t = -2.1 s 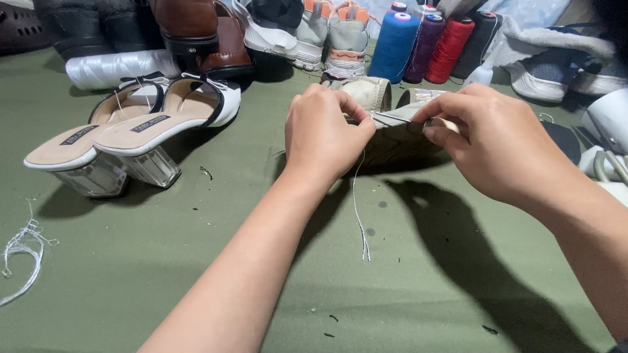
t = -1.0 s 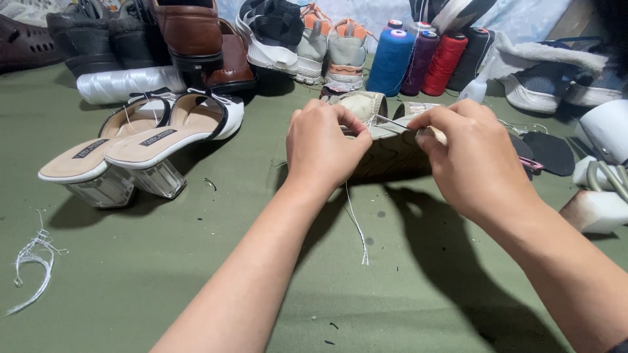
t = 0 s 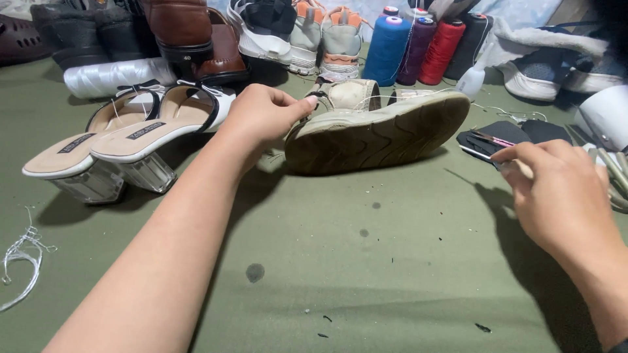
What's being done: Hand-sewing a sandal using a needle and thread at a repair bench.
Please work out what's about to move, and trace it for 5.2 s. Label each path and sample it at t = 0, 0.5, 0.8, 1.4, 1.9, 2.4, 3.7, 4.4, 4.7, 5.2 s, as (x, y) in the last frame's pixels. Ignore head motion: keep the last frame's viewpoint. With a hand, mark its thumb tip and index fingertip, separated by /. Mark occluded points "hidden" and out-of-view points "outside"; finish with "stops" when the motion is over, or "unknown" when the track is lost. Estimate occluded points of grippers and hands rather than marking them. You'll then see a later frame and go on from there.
wooden-handled awl: (518, 169) (506, 179) (499, 185) (484, 198) stops
white sewing thread strand: (378, 97) (385, 108) (371, 104) (375, 110) (382, 116) (384, 118) (390, 118) (391, 120) (392, 118) (396, 123)
left hand: (316, 100)/(306, 123) (321, 110)/(312, 135) (327, 121)/(342, 132) (344, 125)/(351, 135) (342, 130)/(338, 146) (328, 138)/(326, 142) (335, 133)/(342, 141) (344, 134)/(344, 142) (341, 124)/(345, 134) (344, 136)/(334, 142)
right hand: (508, 169)/(497, 165) (427, 141)/(417, 103) (392, 113)/(382, 100) (384, 113)/(386, 112) (392, 112)/(402, 117) (394, 112)/(406, 123) (391, 113)/(402, 123) (394, 115)/(413, 129) (397, 112)/(412, 121) (399, 115)/(418, 129)

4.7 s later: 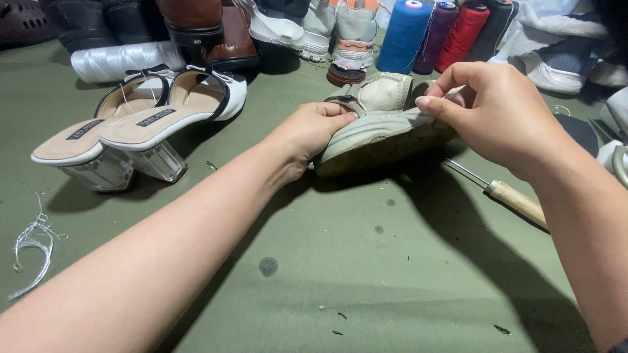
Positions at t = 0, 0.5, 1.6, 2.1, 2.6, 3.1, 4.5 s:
beige strapped sandal: (390, 126) (394, 128) (393, 130) (401, 128) (407, 124) (455, 16) (443, 113)
white sewing thread strand: (414, 110) (420, 115) (422, 109) (469, 186) (441, 135) stops
left hand: (358, 114)/(361, 125) (360, 127)/(350, 133) (358, 128)/(346, 135) (203, 136)/(201, 139) (355, 163)/(345, 133) (321, 69)/(338, 14) (450, 56)/(414, 75)
right hand: (420, 103)/(435, 113) (422, 106)/(442, 122) (420, 102)/(439, 119) (511, 266)/(492, 249) (503, 147)/(487, 148) outside/(425, 25) (474, 85)/(432, 71)

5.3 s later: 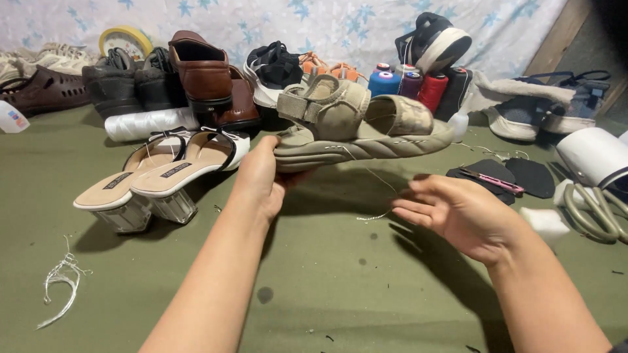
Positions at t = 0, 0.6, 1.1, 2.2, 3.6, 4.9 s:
beige strapped sandal: (361, 132) (365, 165) (373, 193) (371, 165) (345, 174) (339, 174)
white sewing thread strand: (383, 181) (386, 183) (387, 212) (367, 198) (361, 183) (367, 170)
left hand: (281, 140)/(292, 136) (305, 172)/(318, 181) (319, 194)/(285, 199) (350, 174)/(356, 174) (318, 180)/(317, 177) (294, 183)/(295, 189)
right hand: (413, 187)/(419, 187) (381, 203)/(392, 184) (398, 201)/(388, 211) (388, 168)/(380, 192) (378, 139)/(361, 157) (371, 126)/(354, 144)

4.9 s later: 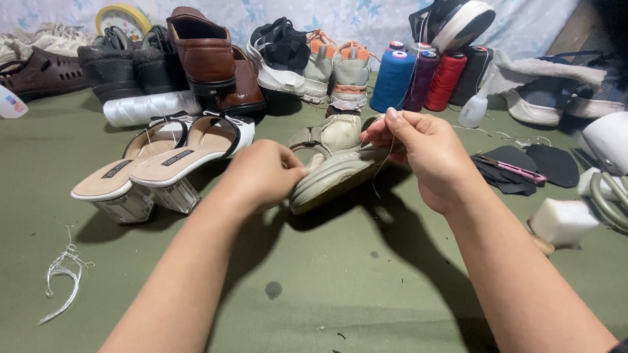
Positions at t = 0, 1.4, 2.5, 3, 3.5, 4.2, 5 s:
beige strapped sandal: (349, 162) (361, 148) (400, 160) (403, 163) (399, 161) (399, 165) (403, 169)
wooden-handled awl: (538, 241) (538, 241) (538, 241) (506, 225) (509, 214) (436, 206) (437, 214)
white sewing thread strand: (385, 159) (338, 158) (308, 239) (308, 238) (305, 240) (305, 244) (309, 245)
left hand: (302, 171)/(303, 177) (355, 170)/(326, 168) (381, 171)/(364, 180) (384, 174)/(357, 185) (381, 186)/(350, 184) (382, 198)/(348, 188) (373, 159)/(329, 170)
right hand: (386, 109)/(367, 129) (285, 222)/(285, 224) outside/(377, 327) (498, 236)/(498, 208) (499, 216)/(489, 197) (427, 205)/(413, 193) (432, 211)/(421, 200)

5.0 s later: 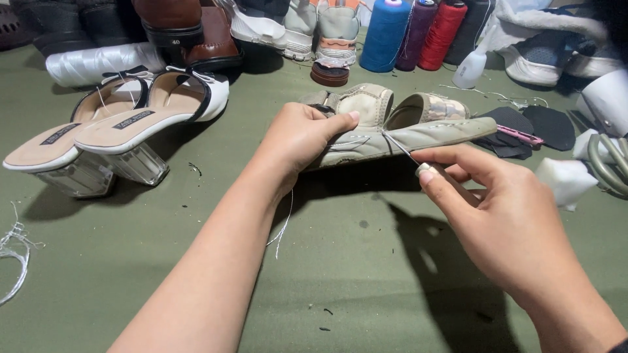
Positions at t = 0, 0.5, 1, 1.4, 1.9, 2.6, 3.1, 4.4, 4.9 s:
wooden-handled awl: (432, 176) (429, 179) (430, 182) (425, 183) (419, 185) (417, 186) (416, 187) (502, 204) (502, 204)
left hand: (359, 119)/(309, 132) (356, 118)/(316, 135) (345, 105)/(309, 141) (342, 105)/(322, 139) (343, 103)/(336, 143) (341, 103)/(339, 142) (344, 101)/(336, 149) (337, 97)/(338, 127) (336, 97)/(336, 128)
right hand: (423, 175)/(412, 164) (420, 177)/(408, 167) (422, 179)/(408, 170) (415, 182)/(399, 172) (410, 185)/(396, 175) stops

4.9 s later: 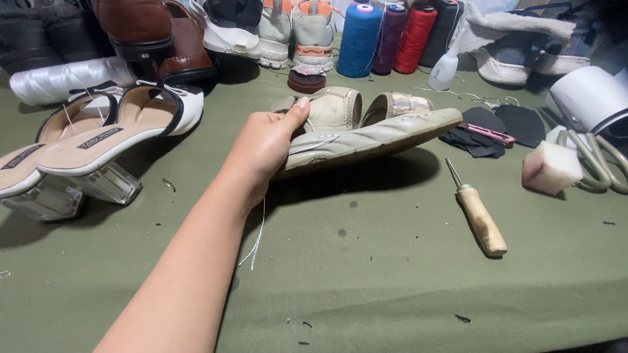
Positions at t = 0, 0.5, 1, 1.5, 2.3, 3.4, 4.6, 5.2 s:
wooden-handled awl: (474, 208) (474, 208) (465, 207) (538, 208) (408, 160) (424, 183) stops
left hand: (308, 108)/(311, 138) (308, 108)/(314, 138) (331, 114)/(280, 150) (335, 155)/(318, 153) (334, 171)/(314, 143) (333, 186)/(308, 171) (334, 186)/(302, 172) (333, 186)/(302, 173)

